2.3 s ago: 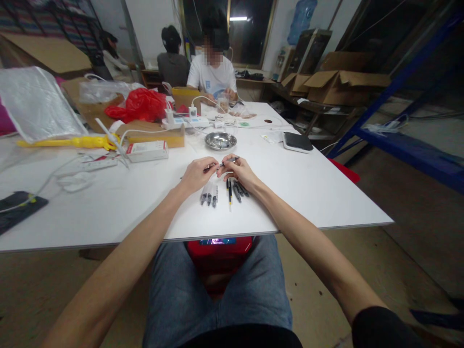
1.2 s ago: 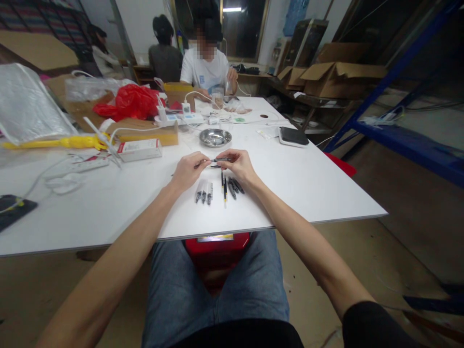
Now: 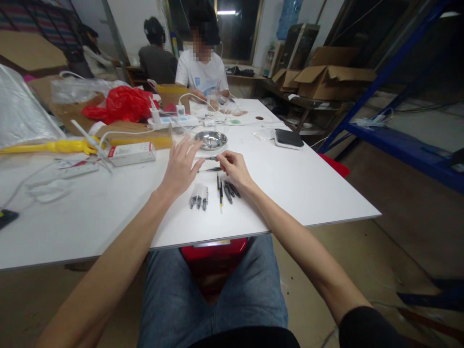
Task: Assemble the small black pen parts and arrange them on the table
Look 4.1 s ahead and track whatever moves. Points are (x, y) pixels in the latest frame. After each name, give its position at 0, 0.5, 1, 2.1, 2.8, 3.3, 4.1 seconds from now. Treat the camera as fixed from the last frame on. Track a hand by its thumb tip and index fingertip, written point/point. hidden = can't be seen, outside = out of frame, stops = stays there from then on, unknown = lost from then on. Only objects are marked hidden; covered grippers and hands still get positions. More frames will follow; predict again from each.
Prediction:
assembled black pen: (212, 169) (212, 169) (212, 169) (212, 169) (208, 172) (206, 169) (202, 173)
pen with clear barrel: (207, 159) (204, 164) (207, 167) (207, 167) (208, 169) (207, 165) (203, 168)
black pen grip section: (217, 159) (211, 163) (214, 167) (216, 167) (218, 169) (218, 164) (213, 167)
left hand: (204, 160)/(207, 149) (203, 166)/(202, 165) (208, 168)/(204, 170) (204, 170)/(205, 170) (202, 171)/(205, 169) (201, 169)/(203, 166) (195, 179)/(189, 186)
right hand: (215, 153)/(217, 163) (210, 161)/(215, 164) (213, 159)/(220, 172) (220, 164)/(221, 168) (220, 172)/(218, 170) (221, 168)/(217, 164) (214, 174)/(217, 178)

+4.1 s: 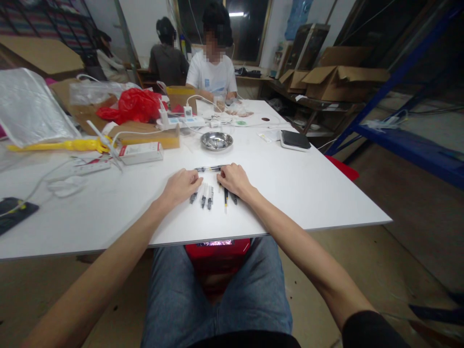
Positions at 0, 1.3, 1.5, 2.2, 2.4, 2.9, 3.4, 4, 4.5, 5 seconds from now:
pen with clear barrel: (194, 194) (180, 168) (171, 155) (205, 171) (205, 170) (206, 173) (201, 173) stops
black ink refill: (218, 183) (222, 173) (223, 172) (217, 160) (215, 161) (213, 168) stops
left hand: (200, 179)/(195, 185) (192, 165)/(195, 169) (181, 148)/(184, 153) (213, 168)/(216, 170) (215, 170)/(214, 172) (213, 172)/(216, 174) (208, 169)/(209, 175) stops
right hand: (219, 174)/(222, 178) (220, 172)/(225, 180) (218, 167)/(225, 176) (223, 151)/(227, 158) (219, 156)/(222, 160) (209, 168)/(217, 179) (213, 192)/(214, 187) (214, 188)/(211, 191) (222, 170)/(218, 170) (218, 163)/(220, 164)

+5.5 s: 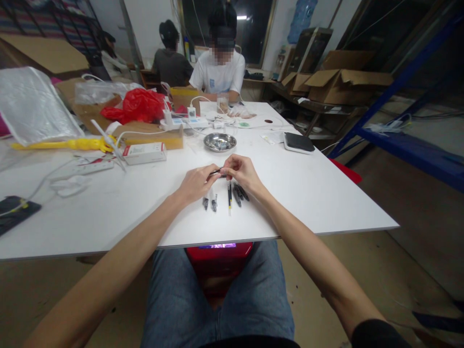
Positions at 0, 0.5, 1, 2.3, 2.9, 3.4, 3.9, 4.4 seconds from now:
black pen grip section: (245, 194) (245, 194) (245, 194) (245, 194) (242, 191) (222, 166) (224, 172) (225, 168)
right hand: (217, 169)/(226, 169) (216, 168)/(224, 179) (217, 168)/(223, 178) (236, 178)/(232, 181) (244, 187)/(246, 191) (220, 161)/(221, 164) (220, 168)/(220, 169) (224, 165)/(223, 164)

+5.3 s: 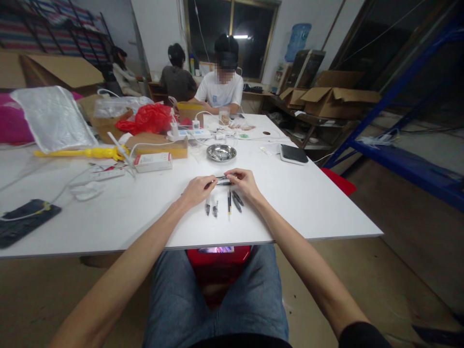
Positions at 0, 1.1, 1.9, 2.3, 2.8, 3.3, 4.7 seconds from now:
pen with clear barrel: (210, 184) (216, 183) (218, 178) stops
left hand: (217, 182)/(215, 187) (219, 187)/(222, 172) (217, 178)/(216, 180) (216, 182)/(215, 182) stops
right hand: (225, 176)/(224, 175) (218, 185)/(216, 183) (227, 168)/(229, 180) (222, 173)/(222, 178) (222, 173)/(225, 184) (221, 175)/(224, 186) (223, 176)/(224, 182)

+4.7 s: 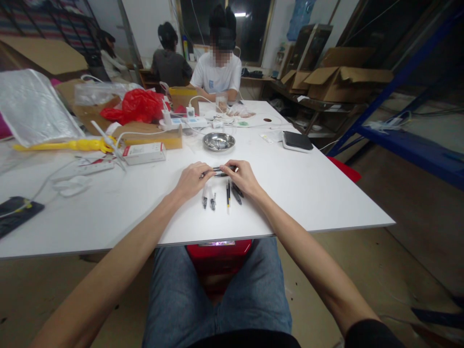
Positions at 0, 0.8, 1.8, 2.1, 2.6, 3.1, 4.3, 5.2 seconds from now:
pen with clear barrel: (204, 199) (204, 199) (204, 199) (205, 200) (203, 199) (197, 196) (197, 169) (196, 172)
black ink refill: (228, 195) (228, 195) (228, 195) (228, 195) (228, 195) (228, 195) (228, 194) (223, 168)
left hand: (215, 173)/(214, 176) (208, 172)/(210, 172) (207, 173)/(208, 171) (209, 183)/(201, 189) (205, 186)/(202, 190) (202, 187)/(198, 189) (204, 166)/(210, 159) (202, 167)/(208, 159)
right hand: (220, 166)/(222, 173) (232, 170)/(226, 169) (227, 173)/(223, 172) (228, 171)/(222, 171) (228, 172)/(221, 173) (229, 170)/(222, 168) (230, 188)/(232, 192) (225, 169)/(226, 168)

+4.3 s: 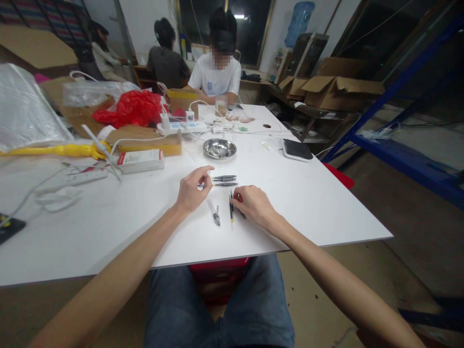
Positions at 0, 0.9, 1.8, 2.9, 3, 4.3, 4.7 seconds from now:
black ink refill: (231, 207) (226, 179) (222, 172) (215, 176) (214, 179) hidden (214, 176)
left hand: (207, 178)/(213, 171) (204, 178)/(211, 170) (211, 179)/(212, 179) (211, 180)/(213, 182) (209, 180)/(211, 183) (209, 181)/(212, 182) (207, 180)/(207, 185)
right hand: (233, 200)/(235, 204) (228, 181)/(228, 179) (226, 166)/(226, 169) (219, 174)/(219, 176) (216, 179)/(216, 181) (213, 179)/(216, 189) (214, 188)/(221, 193)

